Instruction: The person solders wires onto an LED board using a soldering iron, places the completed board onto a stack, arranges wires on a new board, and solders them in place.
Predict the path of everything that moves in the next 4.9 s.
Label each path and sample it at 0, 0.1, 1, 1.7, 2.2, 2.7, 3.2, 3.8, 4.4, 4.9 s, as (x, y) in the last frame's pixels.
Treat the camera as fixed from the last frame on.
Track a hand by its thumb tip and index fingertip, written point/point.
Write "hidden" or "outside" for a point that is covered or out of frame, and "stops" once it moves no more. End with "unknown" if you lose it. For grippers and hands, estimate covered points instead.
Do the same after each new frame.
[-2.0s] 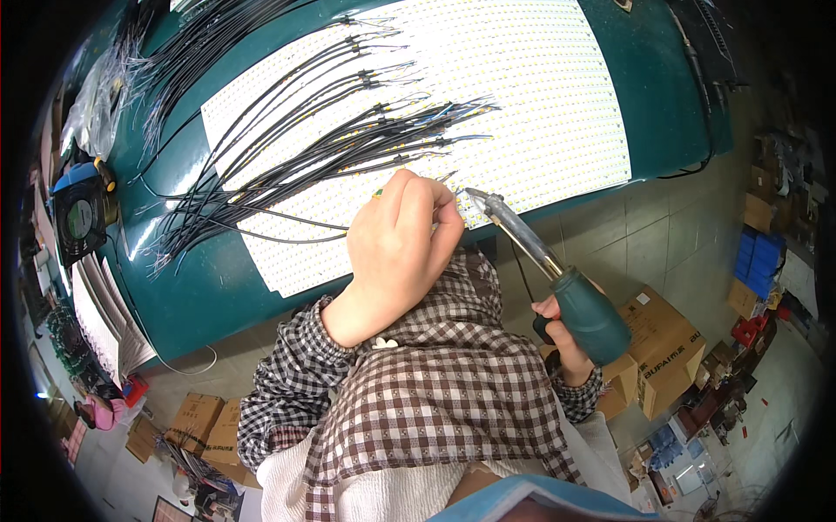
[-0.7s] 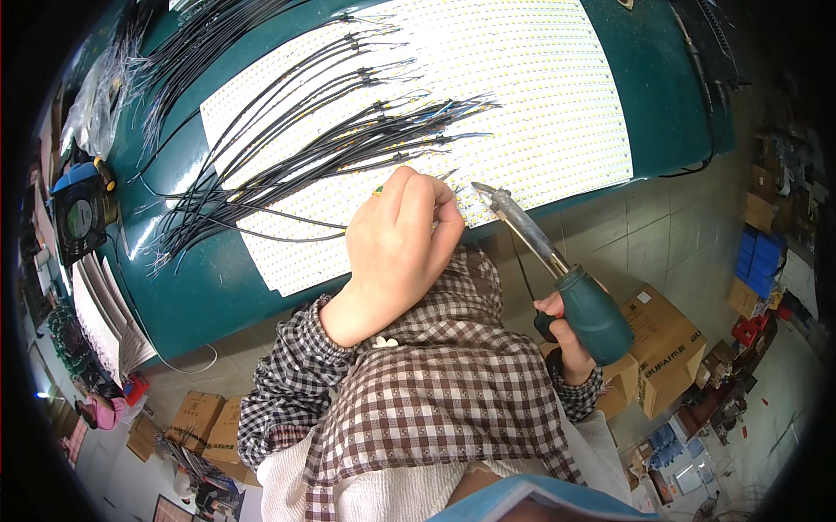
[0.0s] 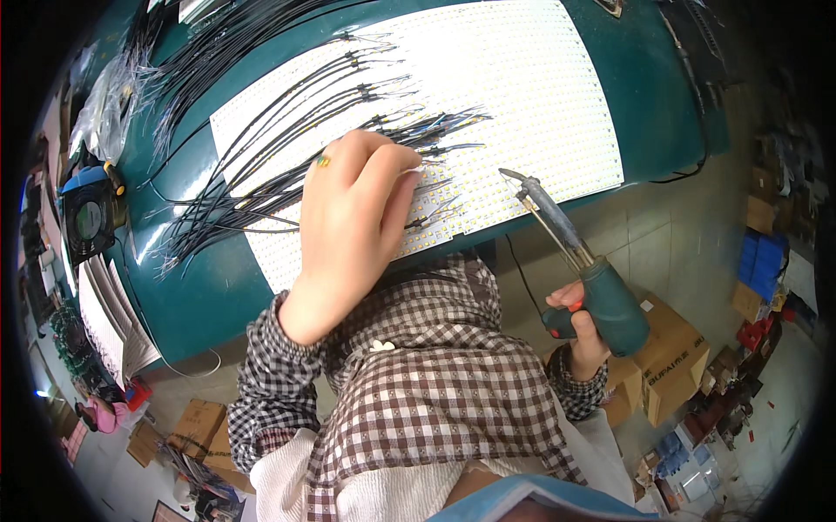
green soldering gun: (597, 277) (598, 276) (606, 281) (591, 295) (573, 300) (562, 300) (559, 299) (573, 295) (569, 299) (563, 298)
black wire lead: hidden hidden (377, 167) (321, 233) stops
left hand: (407, 179)/(409, 167) (408, 171)/(410, 162) (433, 186)/(434, 179) (437, 222)/(433, 221) stops
right hand: (577, 317)/(566, 292) (579, 316)/(567, 291) (586, 321)/(573, 294) (575, 334)/(563, 302) (534, 341)/(559, 292) (522, 340)/(550, 291) (522, 340)/(548, 294) (539, 335)/(564, 283) (531, 338)/(555, 290) (523, 338)/(547, 293)

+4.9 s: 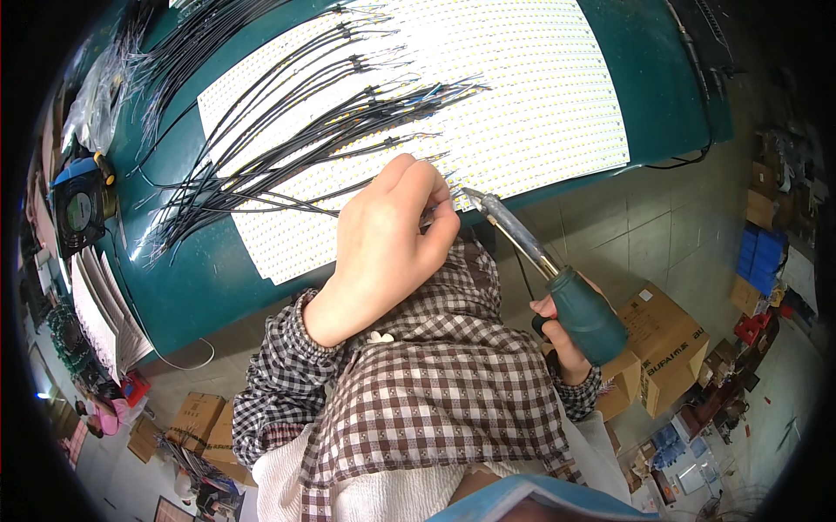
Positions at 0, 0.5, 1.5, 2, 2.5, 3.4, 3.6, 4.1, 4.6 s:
green soldering gun: (567, 284) (573, 285) (610, 264) (617, 274) (599, 287) (577, 293) (571, 295) (568, 294) (563, 293)
black wire lead: (315, 208) (316, 208) (321, 190) stops
black wire lead: hidden hidden (359, 123) (311, 243) (314, 228) (316, 221) stops
right hand: (525, 326)/(550, 280) (529, 327)/(559, 276) (591, 303)/(576, 283) (592, 320)/(581, 290) (579, 328)/(567, 287) (539, 336)/(561, 283) (535, 336)/(560, 281) (530, 333)/(554, 284) (528, 333)/(552, 281)

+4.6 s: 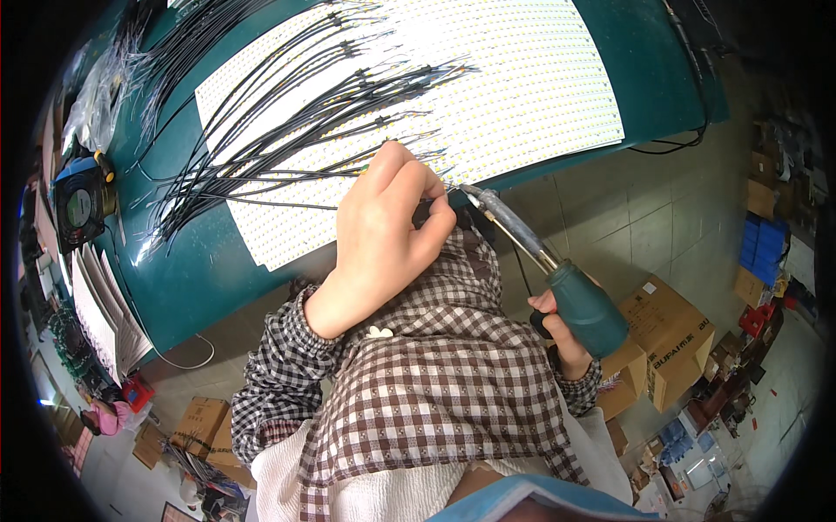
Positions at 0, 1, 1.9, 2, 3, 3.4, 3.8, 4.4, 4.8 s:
green soldering gun: (566, 278) (575, 274) (572, 280) (570, 279) (571, 280) (581, 270) (639, 217) (670, 193) (679, 182)
bundle of black wires: (302, 125) (302, 125) (302, 125) (302, 125) (302, 125) (302, 125) (302, 125) (301, 149) (297, 164)
black wire lead: (311, 206) (308, 209) (312, 197) (312, 195) (307, 196) (304, 197) (305, 236) stops
right hand: (531, 321)/(555, 266) (533, 320)/(554, 270) (536, 320)/(555, 271) (533, 319)/(554, 272) (529, 320)/(555, 270) (556, 309)/(555, 284) (631, 246)/(611, 198) (665, 220)/(631, 194) (678, 210)/(641, 170)

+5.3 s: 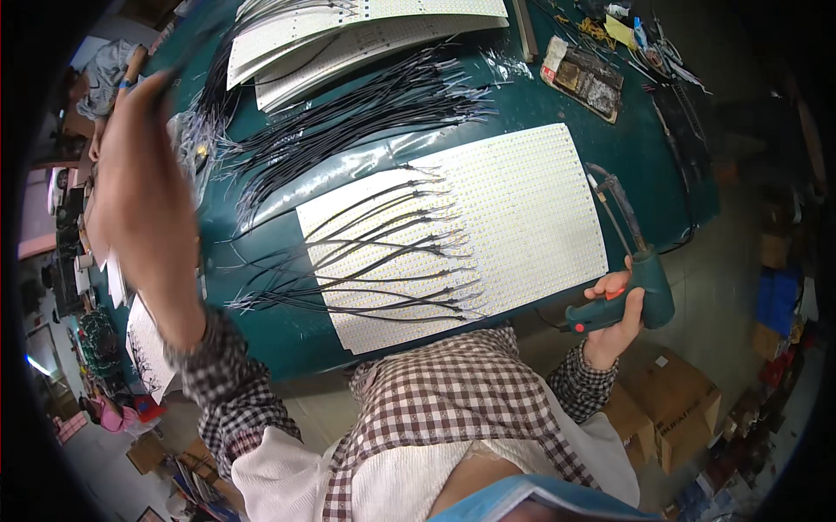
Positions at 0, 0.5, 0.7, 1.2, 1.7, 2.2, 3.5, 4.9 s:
green soldering gun: (645, 268) (649, 268) (648, 278) (648, 279) (648, 263) (644, 256) (686, 272) (595, 241)
white LED board: (458, 238) (458, 238) (458, 238) (458, 238) (412, 247) (441, 232) (194, 252) (445, 249)
bundle of black wires: (170, 81) (345, 135) (345, 135) hidden hidden hidden hidden hidden
left hand: (178, 112)/(180, 77) (336, 176)/(329, 169) (321, 204)/(315, 200) (326, 303)/(298, 261) (283, 303)/(281, 285) (328, 293)/(315, 280) unknown
right hand: (639, 289)/(623, 255) (648, 292)/(629, 257) (646, 302)/(625, 263) (646, 300)/(629, 261) (642, 282)/(623, 244) (641, 276)/(620, 241) (682, 285)/(670, 245) (592, 258)/(573, 237)

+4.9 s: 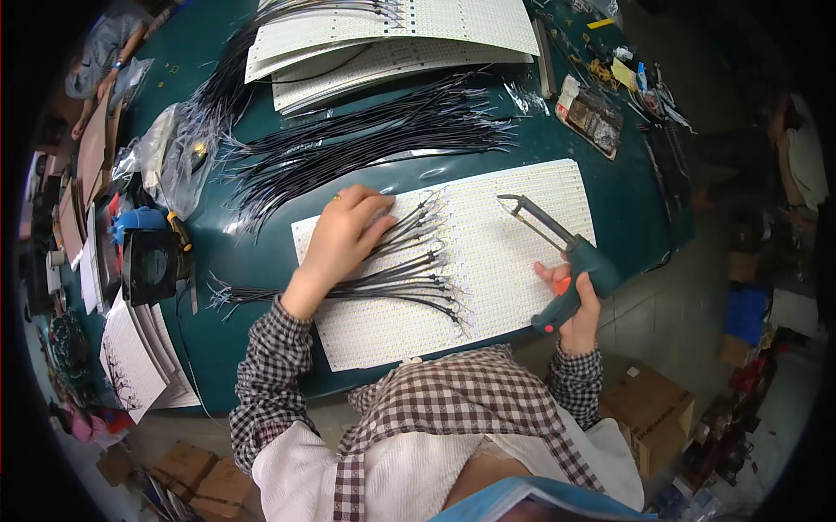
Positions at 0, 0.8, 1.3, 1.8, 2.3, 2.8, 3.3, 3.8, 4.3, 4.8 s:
green soldering gun: (584, 258) (583, 204) (567, 222) (552, 233) (544, 247) (539, 253) (536, 252) (544, 256) (552, 247) (555, 247)
left hand: (388, 222)/(388, 202) (425, 192)/(419, 188) (428, 199)/(420, 195) (428, 201)/(422, 197) (428, 201)/(421, 198) (428, 202)/(422, 198) (427, 202)/(421, 198) (427, 201)/(420, 197) (428, 224)/(421, 213) (427, 210)/(423, 204)
right hand: (582, 273)/(563, 254) (580, 231)/(567, 206) (559, 249)/(548, 228) (538, 266)/(534, 248) (521, 286)/(525, 268) (515, 290)/(525, 255) (521, 282)/(523, 259) (517, 293)/(529, 255) (528, 283)/(529, 271) (532, 280)/(534, 270)

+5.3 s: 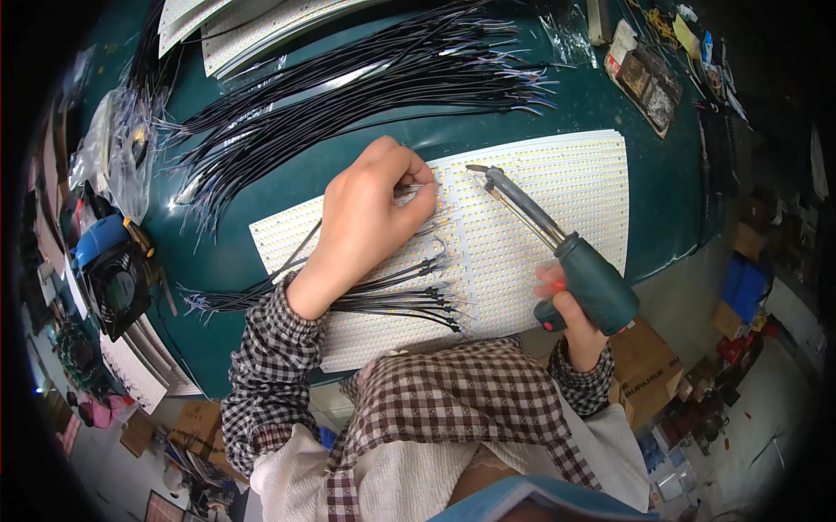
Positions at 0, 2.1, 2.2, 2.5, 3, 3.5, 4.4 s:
green soldering gun: (577, 257) (573, 259) (575, 259) (578, 264) (565, 275) (554, 278) (557, 278)
left hand: (425, 186)/(418, 181) (429, 222)/(425, 209) (430, 221)/(426, 208) (431, 202)/(426, 197) (426, 207)/(420, 205) stops
right hand: (541, 294)/(550, 267) (541, 296)/(544, 286) (541, 296)/(545, 287) (543, 300)/(548, 285) (529, 312)/(547, 270) (530, 311)/(539, 281) (537, 310)/(537, 292)

